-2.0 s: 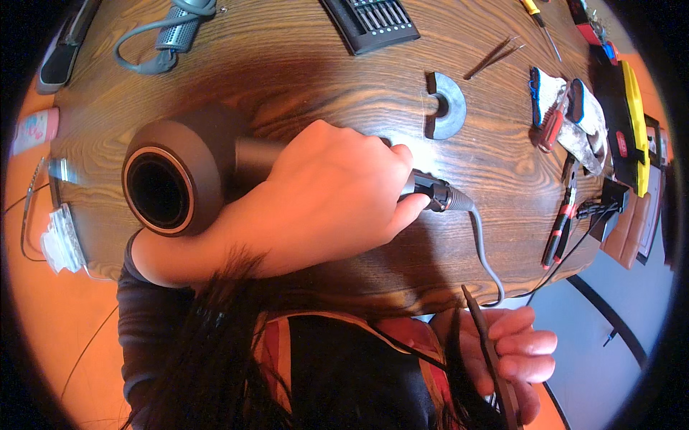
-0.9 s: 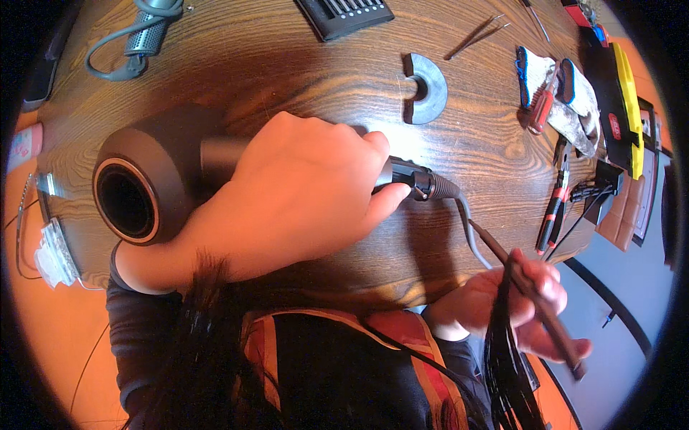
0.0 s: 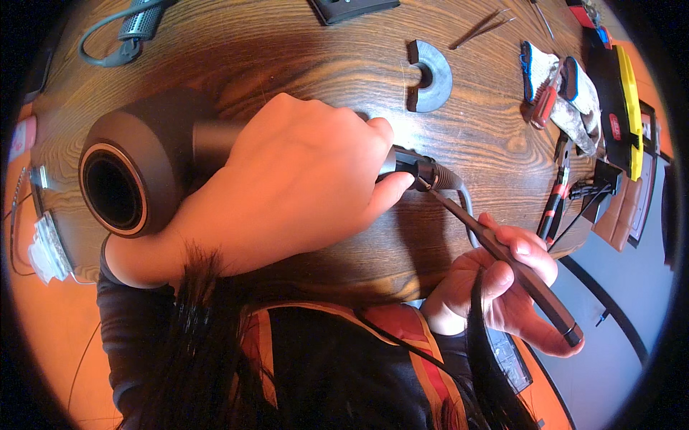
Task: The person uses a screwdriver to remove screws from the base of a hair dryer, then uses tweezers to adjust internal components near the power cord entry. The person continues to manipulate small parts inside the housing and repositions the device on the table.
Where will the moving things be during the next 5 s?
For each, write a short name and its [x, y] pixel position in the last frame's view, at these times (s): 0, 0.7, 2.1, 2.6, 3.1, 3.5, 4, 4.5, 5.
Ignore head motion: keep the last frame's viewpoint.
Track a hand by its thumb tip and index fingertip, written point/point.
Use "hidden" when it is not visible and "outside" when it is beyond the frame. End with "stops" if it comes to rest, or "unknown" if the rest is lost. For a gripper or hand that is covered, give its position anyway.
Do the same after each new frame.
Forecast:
dark gray hair dryer with copper ring: [212, 145] hidden [225, 147] stops
right hand: [489, 284]/[515, 249] [481, 279]/[512, 249] [457, 255]/[508, 231] [467, 283]/[497, 252] [461, 274]/[503, 252] [459, 275]/[505, 250] [468, 271]/[509, 237] [462, 266]/[492, 230] [471, 289]/[500, 238]

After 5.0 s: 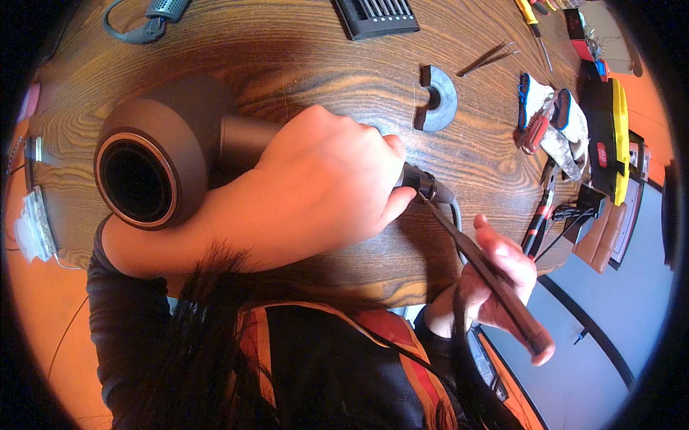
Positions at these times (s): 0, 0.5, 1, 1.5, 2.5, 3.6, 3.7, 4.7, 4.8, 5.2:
dark gray hair dryer with copper ring: [240, 143] [241, 141] [241, 141] [248, 145] [222, 178] [270, 261] [266, 236] [246, 246] [246, 246] [246, 235]
slim dark gray precision screwdriver: [484, 270] [491, 259] [493, 271] [446, 262] [406, 237] [395, 241] [393, 241] [394, 246] [394, 244] [395, 234]
left hand: [408, 199]/[377, 166] [406, 198]/[376, 166] [399, 194]/[379, 163] [393, 188]/[368, 157] [363, 168]/[338, 156] [379, 205]/[431, 107] [367, 173]/[419, 117] [328, 213]/[397, 155] [328, 215]/[393, 154] [344, 211]/[383, 145]
right hand: [464, 292]/[491, 249] [472, 285]/[526, 258] [479, 286]/[522, 296] [455, 294]/[456, 279] [405, 254]/[410, 254] [394, 256]/[399, 262] [394, 257]/[397, 263] [398, 268]/[410, 254] [398, 267]/[412, 259] [396, 254]/[408, 251]

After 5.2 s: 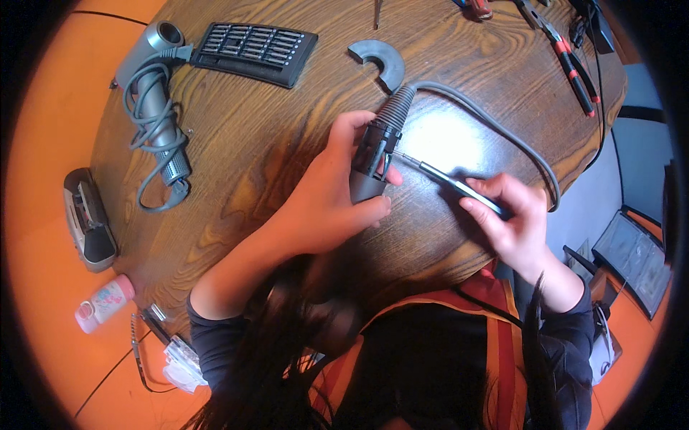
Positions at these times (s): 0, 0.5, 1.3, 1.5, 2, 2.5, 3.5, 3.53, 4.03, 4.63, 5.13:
slim dark gray precision screwdriver: [452, 184] [452, 177] [462, 171] [460, 177] [460, 174] [460, 178] [466, 175] [465, 174] [461, 184] [455, 184] [469, 187]
left hand: [391, 199]/[379, 129] [398, 193]/[395, 146] [396, 198]/[398, 144] [396, 195]/[396, 145] [399, 196]/[397, 149] [399, 196]/[397, 152] [400, 199]/[400, 157] [400, 199]/[400, 157] [401, 200]/[400, 156] [398, 198]/[397, 153] [402, 201]/[405, 144]
right hand: [466, 199]/[473, 190] [480, 193]/[472, 176] [484, 186]/[475, 171] [472, 194]/[467, 178] [474, 188]/[475, 180] [476, 197]/[467, 173] [473, 196]/[473, 172] [475, 192]/[472, 168] [470, 189]/[463, 181] [457, 186]/[456, 194] [472, 201]/[463, 184]

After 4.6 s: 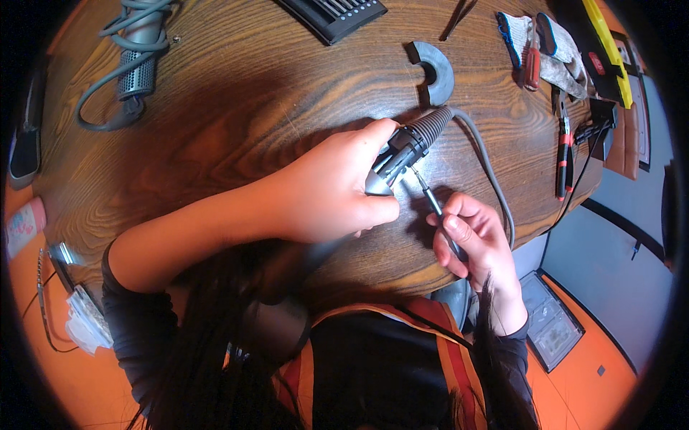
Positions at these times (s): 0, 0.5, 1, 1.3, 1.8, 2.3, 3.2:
slim dark gray precision screwdriver: [440, 214] [447, 219] [457, 231] [440, 218] [431, 217] [433, 216] [434, 211]
right hand: [445, 217]/[436, 222] [445, 233]/[442, 214] [456, 232]/[472, 215] [442, 235]/[450, 217] [437, 236]/[443, 217] stops

